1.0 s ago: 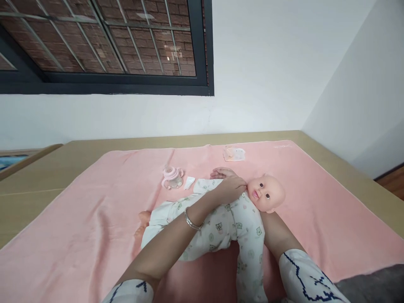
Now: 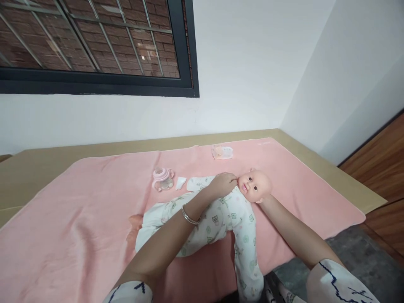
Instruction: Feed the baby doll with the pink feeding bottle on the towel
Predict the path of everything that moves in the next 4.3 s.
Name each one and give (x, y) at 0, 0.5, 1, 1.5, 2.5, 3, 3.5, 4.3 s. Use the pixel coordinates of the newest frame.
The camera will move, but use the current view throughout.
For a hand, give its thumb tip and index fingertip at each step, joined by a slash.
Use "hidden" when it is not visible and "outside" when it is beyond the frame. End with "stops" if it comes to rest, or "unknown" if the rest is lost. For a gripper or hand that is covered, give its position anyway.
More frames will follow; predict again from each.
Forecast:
baby doll in white printed onesie: (211, 215) (212, 216) (205, 211) stops
pink feeding bottle with handles: (163, 180) (163, 180) (163, 180) (163, 180) (162, 183) (217, 161) (237, 168) (237, 168)
clear bottle cap: hidden hidden (253, 171) (249, 159) hidden hidden hidden (240, 160)
left hand: (240, 187)/(238, 183) (239, 184)/(237, 183) (224, 231)/(229, 214) (219, 264)/(227, 244) (219, 263)/(225, 244) (220, 265)/(224, 244) (220, 264)/(224, 245) (215, 260)/(221, 246)

